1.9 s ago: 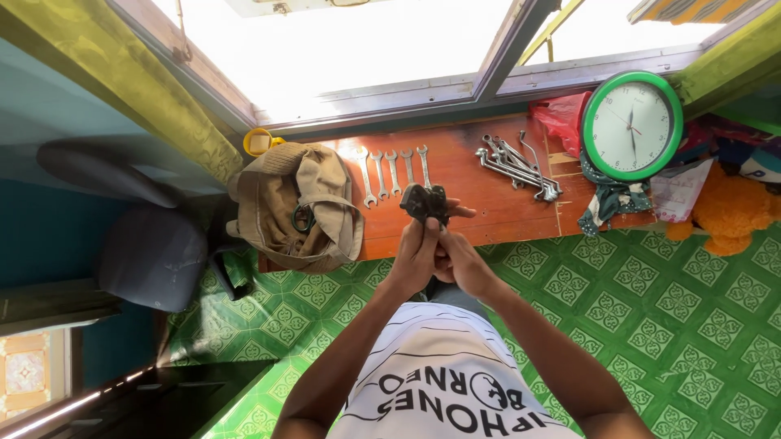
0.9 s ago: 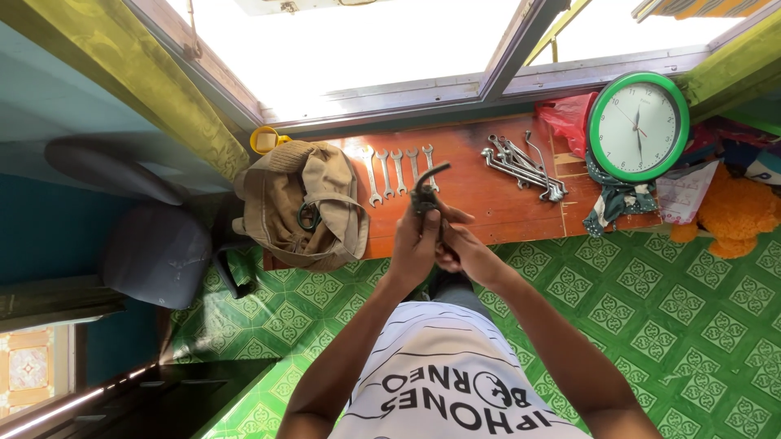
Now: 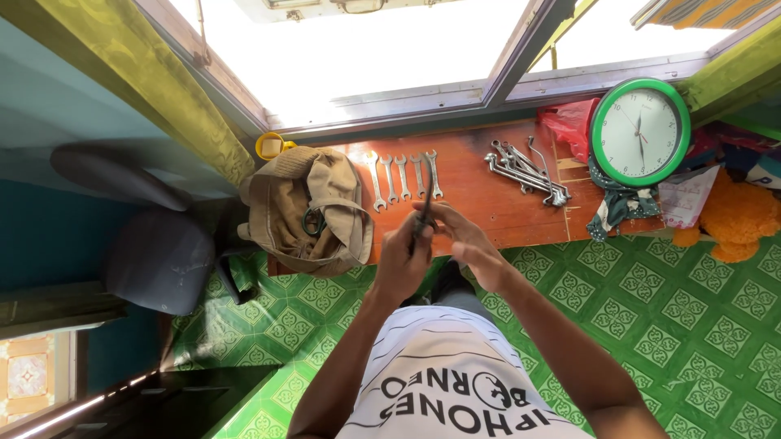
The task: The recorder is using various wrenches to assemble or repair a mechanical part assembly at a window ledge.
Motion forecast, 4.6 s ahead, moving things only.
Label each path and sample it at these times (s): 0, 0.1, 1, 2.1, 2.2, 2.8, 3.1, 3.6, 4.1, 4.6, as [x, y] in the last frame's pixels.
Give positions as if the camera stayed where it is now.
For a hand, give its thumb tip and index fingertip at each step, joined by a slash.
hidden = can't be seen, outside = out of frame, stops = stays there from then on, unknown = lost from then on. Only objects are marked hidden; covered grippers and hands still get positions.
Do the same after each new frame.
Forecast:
dark hooked metal bar: [426, 210] [435, 214] [442, 202] [439, 226] [443, 227] [468, 223] [521, 197] [550, 182] [558, 173] [580, 181]
dark green dotted rag: [420, 227] [423, 231] [424, 222] [426, 247] [428, 248] [454, 248] [486, 229] [515, 217] [533, 213] [522, 216]
left hand: [430, 227]/[436, 225] [435, 236]/[434, 228] [424, 230]/[415, 233] [429, 247]/[430, 254] [430, 246]/[430, 259] [444, 241]/[462, 257] [483, 239]/[488, 219] [515, 228]/[505, 216] [539, 221]/[529, 209] [525, 216]/[521, 207]
right hand: [442, 244]/[418, 205] [437, 230]/[424, 211] [442, 203]/[445, 195] [448, 232]/[446, 219] [447, 233]/[448, 222] [464, 232]/[464, 215] [514, 200]/[521, 189] [541, 186]/[547, 174] [541, 186]/[548, 174] [584, 177]/[562, 184]

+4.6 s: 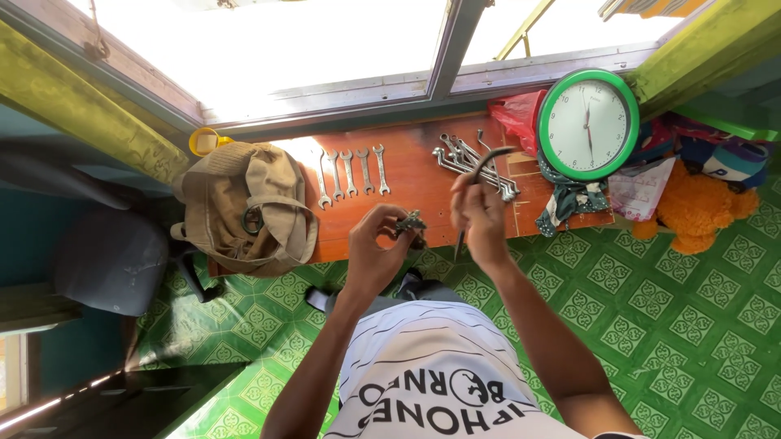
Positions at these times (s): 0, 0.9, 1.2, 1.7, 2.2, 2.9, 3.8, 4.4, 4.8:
dark hooked metal bar: [470, 189] [397, 169] [378, 164] [403, 162] [371, 189] [349, 194] [363, 197] [356, 190] [355, 206]
dark green dotted rag: [410, 227] [334, 185] [314, 184] [332, 183] [362, 200] [301, 172] [331, 179] [321, 175] [333, 184]
left hand: [413, 227]/[409, 218] [320, 202]/[309, 186] [308, 196]/[302, 169] [307, 184]/[314, 180] [348, 212]/[359, 198] [296, 182]/[277, 172] [325, 187]/[323, 175] [311, 182]/[315, 170] [320, 186]/[325, 171]
right hand: [472, 184]/[454, 192] [376, 167]/[379, 168] [354, 164]/[361, 165] [383, 157]/[383, 151] [380, 211]/[374, 191] [358, 204]/[356, 208] [376, 209]/[367, 208] [375, 204]/[369, 195] [374, 213]/[365, 235]

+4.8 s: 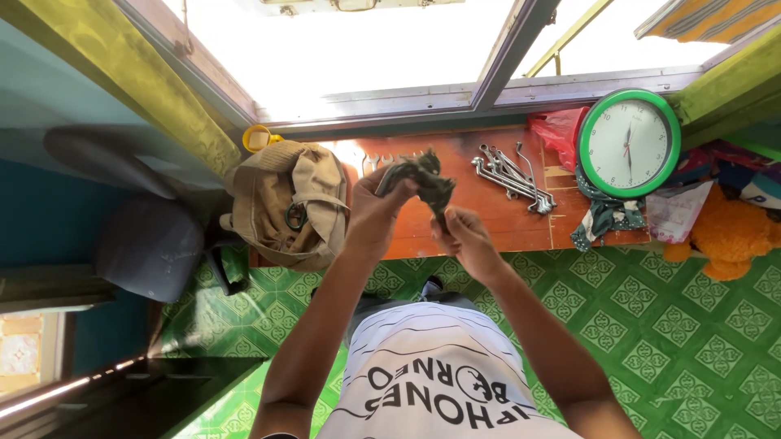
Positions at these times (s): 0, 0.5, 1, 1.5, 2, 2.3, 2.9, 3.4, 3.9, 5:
dark hooked metal bar: [433, 205] [435, 205] [456, 201] [455, 190] [442, 189] [444, 187] [433, 174] [430, 164] [455, 188] [457, 203]
dark green dotted rag: [423, 180] [435, 195] [443, 183] [441, 174] [451, 190] [452, 184] [439, 166] [447, 173] [462, 173] [462, 173]
left hand: [412, 181]/[415, 167] [427, 195]/[431, 183] [435, 188]/[433, 175] [431, 183]/[430, 173] [443, 198]/[444, 188] [443, 189]/[444, 175] [433, 172]/[431, 156] [439, 176]/[441, 167] [458, 175]/[455, 162] [454, 180]/[452, 169]
right hand: [454, 212]/[439, 234] [448, 218]/[449, 242] [477, 211]/[466, 229] [480, 197]/[467, 220] [463, 214]/[451, 223] [464, 207]/[452, 227] [451, 196]/[434, 222] [443, 195]/[435, 201] [472, 200]/[466, 227] [474, 209]/[463, 237]

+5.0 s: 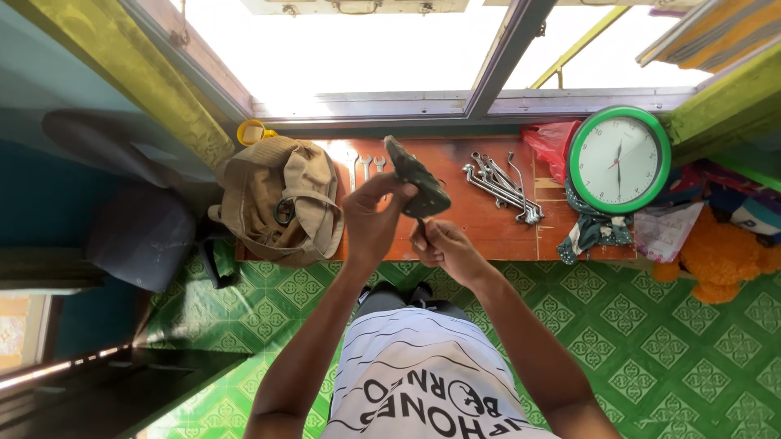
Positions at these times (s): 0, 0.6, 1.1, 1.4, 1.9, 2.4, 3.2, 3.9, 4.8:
dark hooked metal bar: [417, 212] [383, 174] [400, 223] [386, 206] [390, 191] [443, 229] outside outside outside
dark green dotted rag: [419, 183] [384, 216] [381, 260] [368, 250] [340, 235] [379, 264] [498, 382] outside outside
left hand: [410, 190]/[409, 179] [378, 205]/[386, 203] [377, 254]/[381, 248] [357, 241]/[364, 239] [330, 223]/[336, 230] [386, 259]/[393, 246] [506, 368]/[517, 351] outside outside
right hand: [433, 219]/[423, 247] [388, 248]/[374, 251] [404, 212]/[400, 211] [371, 214]/[369, 195] [387, 186]/[400, 175] [423, 234]/[438, 216] outside/[626, 429] outside outside

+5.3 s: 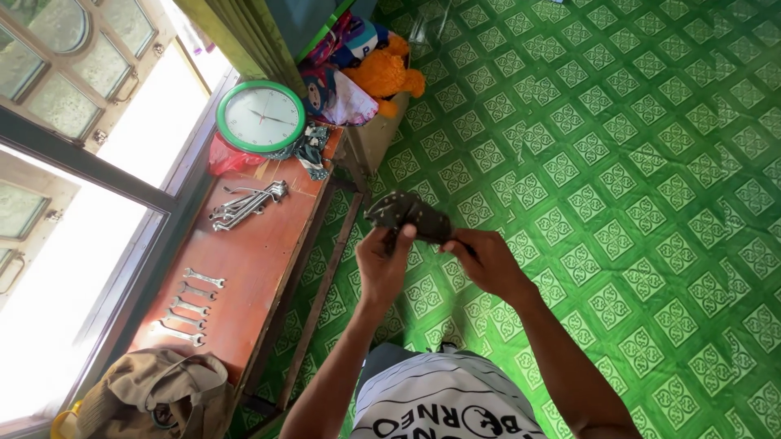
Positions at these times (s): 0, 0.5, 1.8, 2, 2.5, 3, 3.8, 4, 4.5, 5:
dark hooked metal bar: [439, 238] [431, 241] [441, 259] [444, 253] [420, 253] [379, 248] [276, 242] [241, 252] [154, 279] [160, 285]
dark green dotted rag: [410, 216] [408, 221] [424, 236] [421, 237] [401, 237] [359, 235] [237, 228] [207, 241] [133, 283] [120, 285]
left hand: [410, 229]/[411, 235] [403, 235]/[401, 225] [405, 230]/[406, 213] [398, 237]/[412, 239] [382, 243]/[393, 241] [343, 243]/[348, 242] [223, 236]/[217, 220] [195, 256]/[184, 240] [146, 302]/[140, 292] [110, 295]/[110, 279]
right hand: [448, 244]/[445, 250] [435, 247]/[433, 252] [431, 261]/[434, 249] [433, 255]/[437, 247] [404, 256]/[405, 250] [365, 253]/[364, 233] [267, 250]/[283, 244] [232, 260]/[250, 251] [161, 280]/[167, 278] [167, 284]/[176, 295]

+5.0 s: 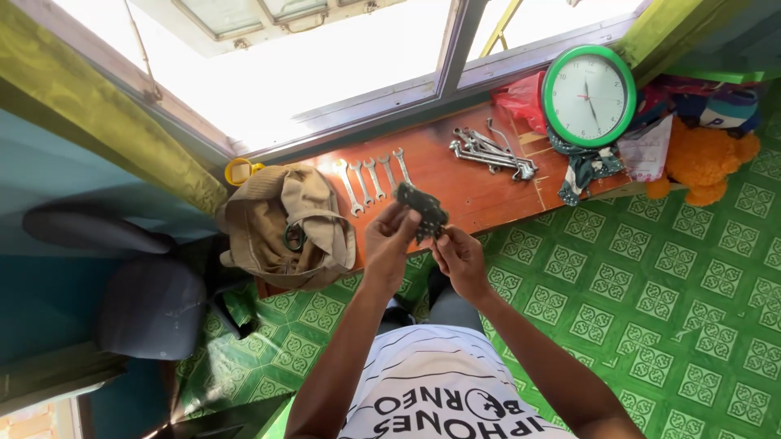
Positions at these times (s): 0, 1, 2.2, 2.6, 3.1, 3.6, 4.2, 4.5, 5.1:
dark hooked metal bar: [433, 229] [443, 195] [373, 164] [452, 161] [467, 218] [546, 261] [666, 357] [703, 399] outside
dark green dotted rag: [422, 211] [431, 168] [373, 231] [386, 237] [436, 222] [503, 250] [592, 342] [642, 387] [710, 420]
left hand: [415, 214]/[416, 197] [425, 170]/[420, 159] [367, 231]/[374, 228] [380, 231]/[388, 234] [435, 237]/[437, 226] [505, 287]/[485, 279] [592, 363]/[617, 312] [654, 404]/[690, 389] [733, 411]/[754, 400]
right hand: [442, 237]/[432, 245] [461, 192]/[468, 218] [375, 166]/[361, 148] [463, 144]/[462, 127] [451, 230]/[449, 218] [516, 258]/[523, 255] [623, 345]/[640, 344] [671, 394]/[681, 391] outside

